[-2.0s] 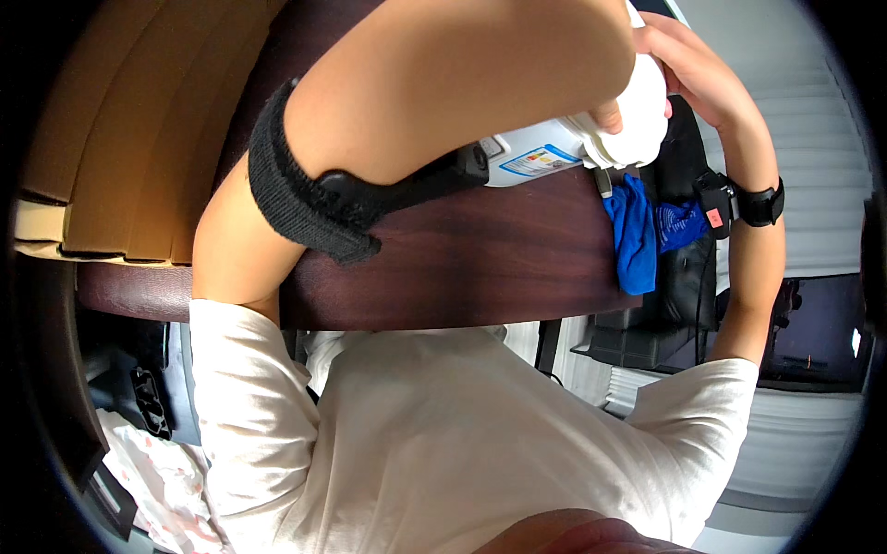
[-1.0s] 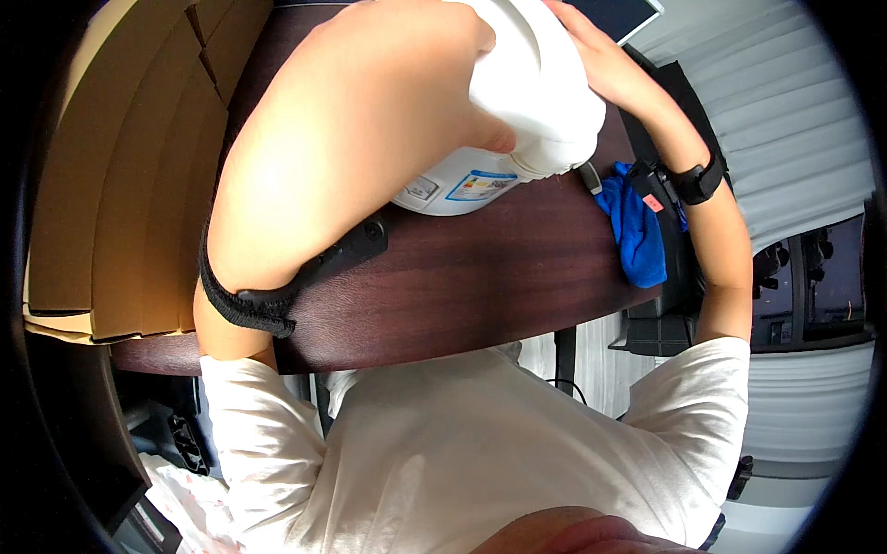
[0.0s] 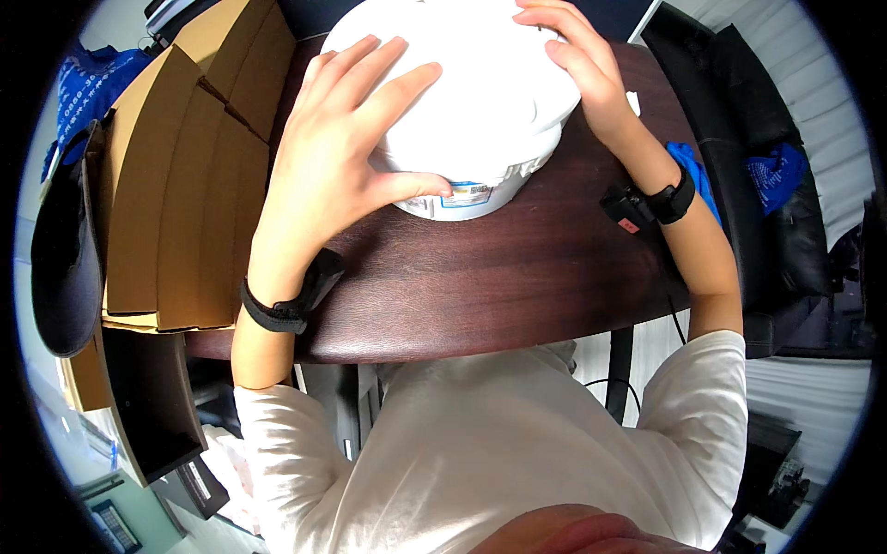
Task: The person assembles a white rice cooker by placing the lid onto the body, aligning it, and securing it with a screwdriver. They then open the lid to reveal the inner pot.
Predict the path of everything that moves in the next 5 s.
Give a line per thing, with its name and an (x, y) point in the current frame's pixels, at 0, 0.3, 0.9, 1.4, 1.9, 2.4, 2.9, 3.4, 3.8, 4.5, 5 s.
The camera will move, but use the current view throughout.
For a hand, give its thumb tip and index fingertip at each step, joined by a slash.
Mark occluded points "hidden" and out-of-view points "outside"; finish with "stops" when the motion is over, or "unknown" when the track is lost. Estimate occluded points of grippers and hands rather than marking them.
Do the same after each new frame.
white rice cooker: (457, 100) (456, 101) (462, 102) (454, 101) (471, 99) (465, 111) (468, 114) (475, 117) (484, 120) (469, 101) (463, 107)
left hand: (434, 192)/(435, 67) (441, 179)/(436, 74) (398, 66)/(391, 21) (399, 68)/(401, 16) (446, 191)/(424, 63) (461, 199)/(424, 100) (472, 204)/(438, 104) (487, 207)/(492, 106) (502, 198)/(503, 114) (472, 184)/(468, 88) (475, 172)/(472, 86)
right hand: (547, 45)/(517, 23) (556, 61)/(523, 28) (571, 41)/(535, 15) (526, 29)/(485, 16) (542, 110)/(533, 43) (514, 197)/(537, 107) (512, 193)/(535, 103) (499, 192)/(522, 121) (493, 184)/(514, 117) (526, 156)/(531, 67) (514, 160)/(528, 74)

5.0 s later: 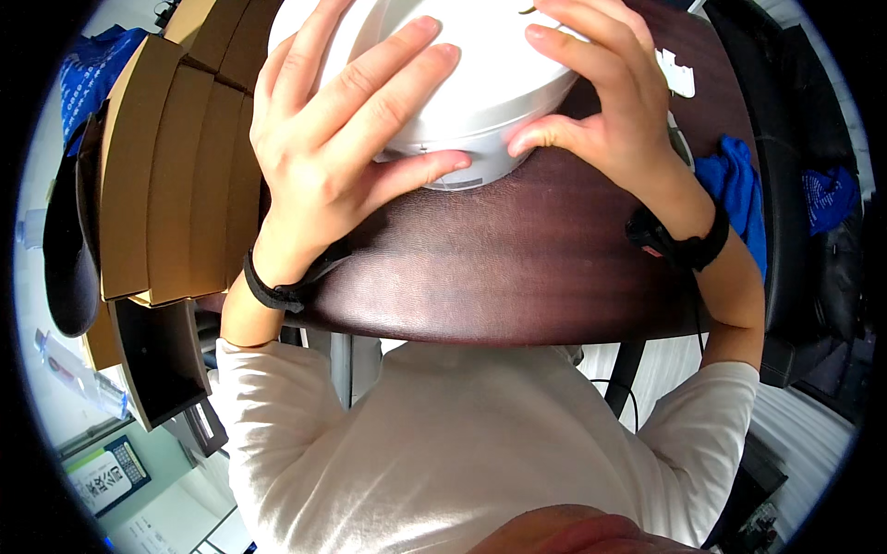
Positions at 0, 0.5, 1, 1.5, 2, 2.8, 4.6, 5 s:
white rice cooker: (437, 76) (454, 46) (448, 50) (448, 49) (442, 28) (434, 19) (408, 19) (380, 28)
left hand: (455, 156)/(438, 50) (457, 136)/(404, 19) (443, 129)/(401, 30) (439, 122)/(398, 28) (453, 78)/outside (482, 53)/outside (411, 65)/(396, 1) (287, 4)/outside
right hand: (513, 141)/(525, 31) (474, 136)/(489, 20) (520, 111)/outside (518, 112)/outside (534, 76)/outside (506, 56)/outside (429, 71)/(399, 31) outside

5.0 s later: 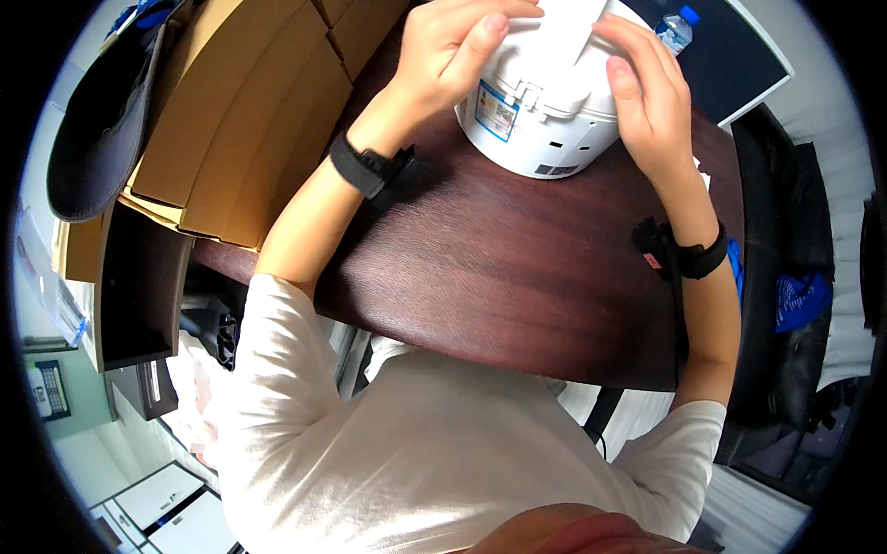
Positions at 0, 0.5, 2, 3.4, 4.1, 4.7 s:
white rice cooker: (552, 76) (551, 77) (576, 87) stops
left hand: (506, 15)/(533, 12) (521, 17)/(538, 13) (567, 136)/(587, 78) (589, 153)/(627, 71) (577, 138)/(627, 75) (570, 125)/(617, 90)
right hand: (602, 62)/(598, 32) (593, 56)/(587, 21) (600, 148)/(616, 112) (596, 141)/(610, 110) (603, 141)/(622, 106) (608, 142)/(621, 105)

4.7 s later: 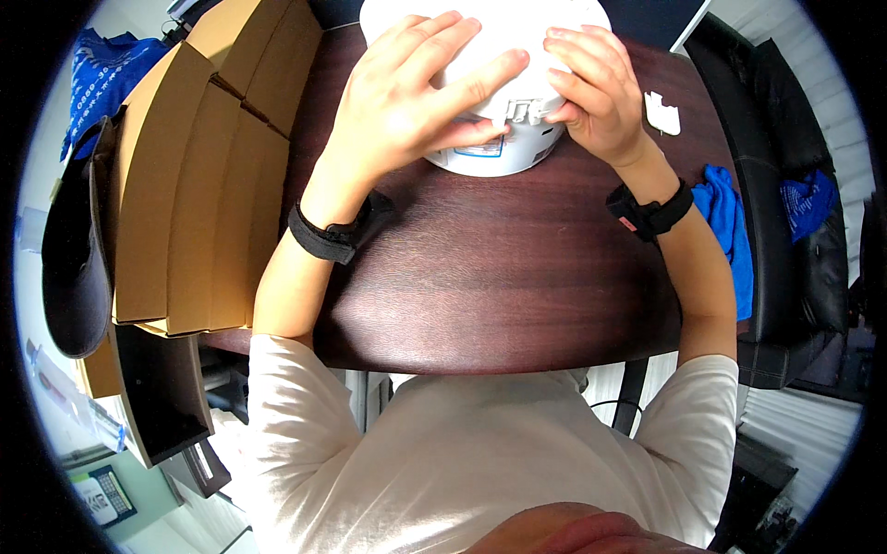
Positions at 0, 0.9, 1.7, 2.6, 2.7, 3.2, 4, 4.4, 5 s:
white plastic hinge cover: (663, 114) (663, 114) (663, 114) (663, 114) (663, 114) (663, 114) (690, 107) (607, 138) (527, 159)
left hand: (493, 114)/(524, 59) (493, 117)/(480, 63) (493, 117)/(483, 63) (492, 121)/(477, 60) (488, 121)/(477, 58) (488, 113)/(479, 60) (499, 113)/(482, 60) (498, 112)/(482, 54) (505, 149)/(485, 57)
right hand: (538, 117)/(537, 72) (533, 118)/(539, 72) (536, 117)/(537, 71) (537, 115)/(543, 71) (535, 115)/(542, 69) (669, 60)/(680, 61) (689, 108)/(681, 93) (589, 158)/(618, 165) (503, 166)/(539, 153)

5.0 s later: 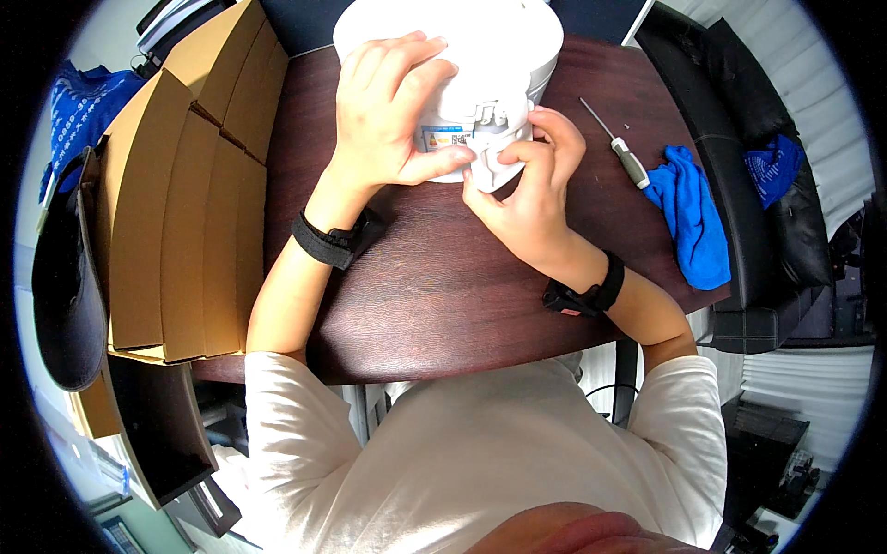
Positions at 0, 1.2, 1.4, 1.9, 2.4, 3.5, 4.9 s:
white plastic hinge cover: (496, 155) (491, 132) (493, 131) (487, 126) stops
right hand: (473, 168)/(506, 150) (487, 139)/(525, 106) (485, 147)/(527, 110) (486, 139)/(541, 82) (493, 138)/(509, 57) (505, 119)/(517, 55) (492, 121)/(506, 57)

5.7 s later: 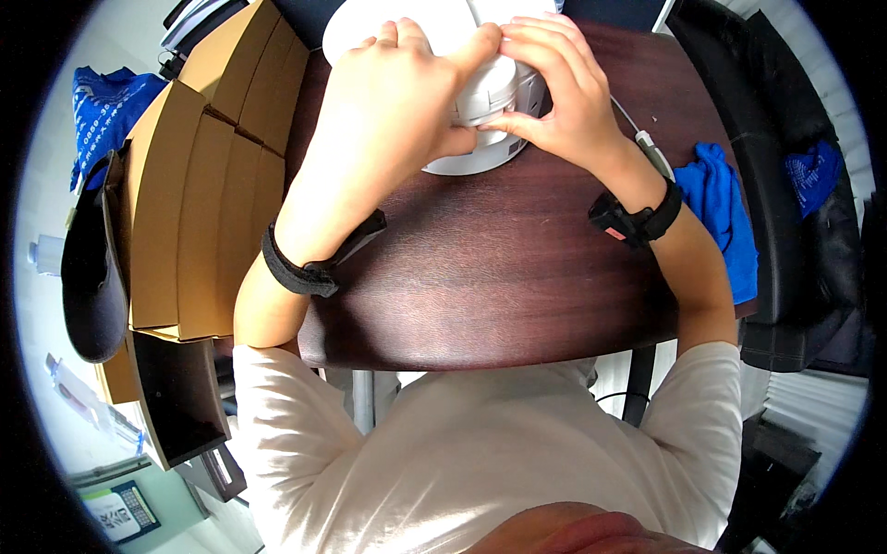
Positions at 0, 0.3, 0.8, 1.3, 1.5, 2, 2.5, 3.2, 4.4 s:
small metal screw: (654, 119) (654, 119) (654, 119) (654, 119) (628, 122) (509, 145) (506, 119) (518, 120) hidden
left hand: (450, 121)/(496, 26) (449, 118)/(505, 28) (439, 120)/(501, 30) (443, 117)/(493, 36) (444, 118)/(498, 33) (451, 114)/(500, 30) (489, 115)/(516, 33) (498, 112)/(516, 36) (503, 106)/(522, 31)
right hand: (485, 120)/(499, 47) (487, 121)/(500, 49) (582, 80)/(590, 32) (660, 124)/(663, 120) (655, 119)/(660, 118) (523, 150)/(528, 140) (510, 127)/(515, 121) (521, 123)/(530, 119) (535, 121)/(542, 120)

